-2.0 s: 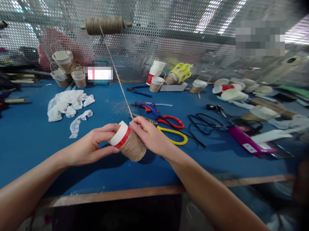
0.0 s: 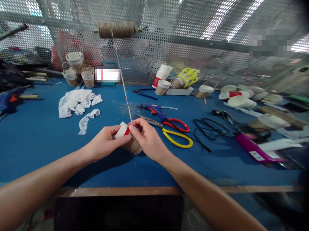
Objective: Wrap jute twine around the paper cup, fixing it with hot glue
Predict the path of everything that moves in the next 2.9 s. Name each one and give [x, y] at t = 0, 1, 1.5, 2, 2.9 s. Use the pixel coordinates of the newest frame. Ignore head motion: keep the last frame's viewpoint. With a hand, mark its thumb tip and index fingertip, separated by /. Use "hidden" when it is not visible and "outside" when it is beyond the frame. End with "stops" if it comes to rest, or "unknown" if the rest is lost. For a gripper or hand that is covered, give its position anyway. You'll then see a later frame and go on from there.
twine-wrapped red and white paper cup: [129, 138] [133, 146] [128, 206] [131, 147] [135, 145]
jute twine strand: [126, 96] [123, 100] [117, 121] [120, 105] [126, 102]
left hand: [132, 137]/[130, 139] [133, 148]/[136, 145] [120, 205]/[123, 204] [127, 145]/[131, 142] [133, 144]/[131, 146]
right hand: [131, 127]/[131, 129] [125, 89]/[117, 87] [126, 170]/[133, 167] [129, 118]/[123, 114] [119, 126]/[119, 125]

